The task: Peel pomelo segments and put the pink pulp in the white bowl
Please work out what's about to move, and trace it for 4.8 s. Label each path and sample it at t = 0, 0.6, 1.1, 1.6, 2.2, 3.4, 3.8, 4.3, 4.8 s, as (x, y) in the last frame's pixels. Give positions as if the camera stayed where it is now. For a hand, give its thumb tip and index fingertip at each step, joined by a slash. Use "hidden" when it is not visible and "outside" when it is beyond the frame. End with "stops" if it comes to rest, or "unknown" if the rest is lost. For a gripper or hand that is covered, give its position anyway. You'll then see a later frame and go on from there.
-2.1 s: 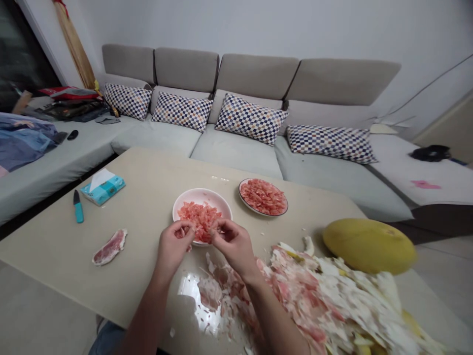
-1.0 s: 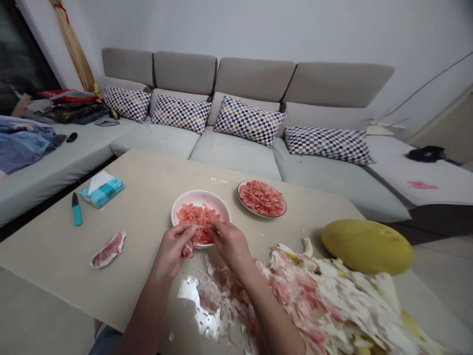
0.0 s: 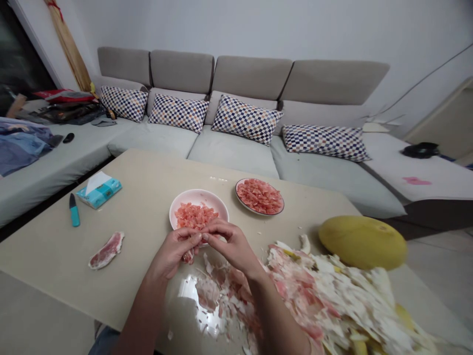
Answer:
pink pomelo segment: (191, 249) (187, 245) (183, 243) (191, 246) (208, 234) (225, 226) (231, 227) (235, 227) (214, 232)
left hand: (203, 233)/(204, 240) (191, 223)/(199, 225) (191, 221)/(190, 217) (201, 238)/(203, 240) (221, 275)/(215, 283) (200, 206)/(201, 195) (175, 212)/(180, 211) (169, 248)/(172, 251) (202, 229)/(205, 220)
right hand: (203, 233)/(201, 238) (218, 265)/(211, 271) (215, 243)/(213, 252) (215, 241)/(210, 245) (207, 241)/(201, 235) (224, 230)/(222, 225) (230, 230)/(226, 222) (234, 230)/(230, 224) (220, 237)/(215, 228)

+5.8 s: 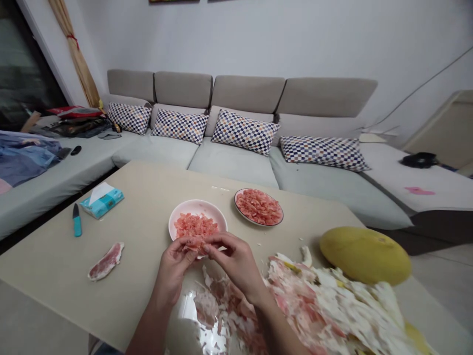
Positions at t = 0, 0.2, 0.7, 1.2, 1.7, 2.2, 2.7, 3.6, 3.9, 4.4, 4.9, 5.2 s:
pink pomelo segment: (197, 243) (194, 240) (190, 232) (191, 233) (187, 232) (179, 229) (184, 231) (184, 230) (184, 230) (183, 231) (185, 231) (188, 230)
left hand: (198, 248)/(195, 242) (197, 245)/(192, 238) (192, 236)/(190, 230) (190, 236)/(187, 230) (186, 234)/(184, 228) (178, 230)/(176, 225) (186, 233)/(184, 225) (188, 233)/(182, 220) (188, 233)/(183, 221) (186, 234)/(181, 221) (186, 234)/(181, 221) (191, 236)/(185, 220)
right hand: (204, 245)/(203, 243) (204, 243)/(199, 238) (197, 233)/(196, 233) (196, 226)/(197, 232) (194, 229)/(194, 230) (198, 226)/(198, 223) (191, 228)/(190, 232) (197, 223)/(199, 224) (190, 232)/(195, 233) (201, 231)/(200, 229) (195, 234)/(197, 238) (198, 230)/(197, 225)

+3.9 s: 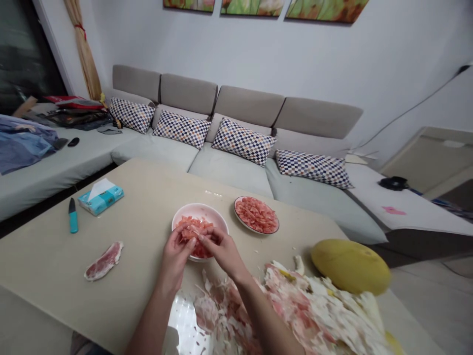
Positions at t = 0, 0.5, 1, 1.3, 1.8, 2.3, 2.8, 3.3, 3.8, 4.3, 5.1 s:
pink pomelo segment: (191, 233) (190, 234) (191, 234) (194, 233) (193, 237) (195, 238) (195, 236) (196, 233) (199, 230) (201, 231) (193, 229)
thin whitish pomelo membrane: hidden hidden hidden hidden hidden (201, 238) (204, 237) (207, 232) (212, 233) (215, 234) (229, 234)
left hand: (196, 236)/(189, 223) (194, 237)/(188, 223) (193, 236)/(188, 223) (199, 239)/(191, 222) (197, 236)/(193, 227) (196, 234)/(193, 231) (193, 232)/(193, 228) (197, 231)/(194, 227) (208, 231)/(202, 224) (209, 233)/(204, 225) (198, 231)/(198, 219)
right hand: (198, 235)/(201, 237) (208, 235)/(206, 233) (202, 237)/(203, 241) (206, 234)/(203, 228) (200, 233)/(201, 240) (207, 231)/(202, 237) (211, 230)/(204, 232) (208, 232)/(210, 232) (213, 231)/(218, 233) (221, 228)/(224, 229) (239, 228)/(240, 227)

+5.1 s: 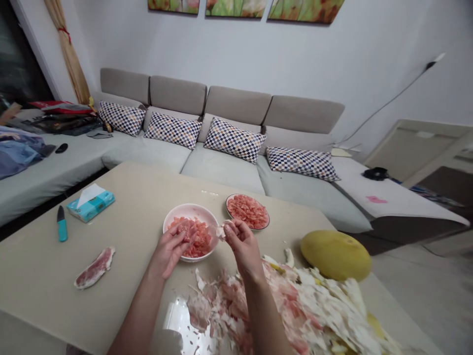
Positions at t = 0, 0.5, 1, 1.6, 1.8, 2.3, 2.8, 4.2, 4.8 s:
thin whitish pomelo membrane: (217, 233) (233, 258) hidden hidden hidden hidden hidden hidden hidden
left hand: (187, 231)/(188, 220) (187, 231)/(186, 226) (191, 231)/(187, 221) (193, 232)/(190, 226) (194, 233)/(190, 223) (191, 232)/(189, 226) (188, 230)/(186, 226) (192, 233)/(191, 230) (192, 234)/(192, 231)
right hand: (226, 226)/(228, 225) (245, 252)/(245, 250) (220, 253)/(220, 253) (200, 230)/(198, 228) (197, 231)/(196, 229) (205, 227)/(202, 224) (192, 237)/(193, 229) (194, 238)/(191, 229) (196, 236)/(190, 230)

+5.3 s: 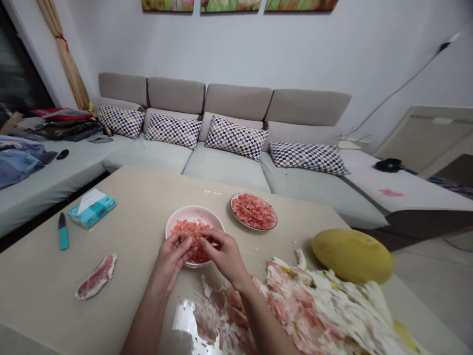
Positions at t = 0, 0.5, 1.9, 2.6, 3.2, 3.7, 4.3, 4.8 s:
left hand: (192, 238)/(190, 237) (193, 238)/(192, 232) (196, 238)/(193, 230) (184, 230)/(191, 228) (185, 234)/(195, 225) (194, 238)/(196, 227) (196, 240)/(193, 238) (195, 240)/(192, 238)
right hand: (201, 238)/(196, 234) (201, 237)/(198, 235) (207, 236)/(204, 232) (213, 235)/(206, 230) (202, 242)/(196, 241) (200, 244)/(198, 239) (199, 248)/(196, 240) (199, 245)/(194, 240)

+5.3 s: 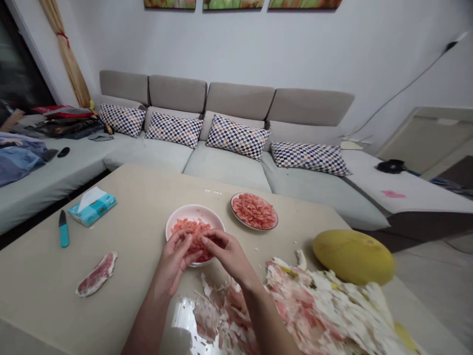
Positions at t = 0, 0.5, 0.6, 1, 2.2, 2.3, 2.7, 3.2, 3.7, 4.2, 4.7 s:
left hand: (194, 236)/(192, 233) (198, 240)/(196, 237) (198, 240)/(195, 236) (200, 241)/(199, 239) (204, 246)/(198, 237) (203, 246)/(198, 239) (196, 241)/(193, 235) (198, 242)/(196, 234) (197, 242)/(194, 236) (199, 244)/(195, 239) (196, 241)/(192, 236)

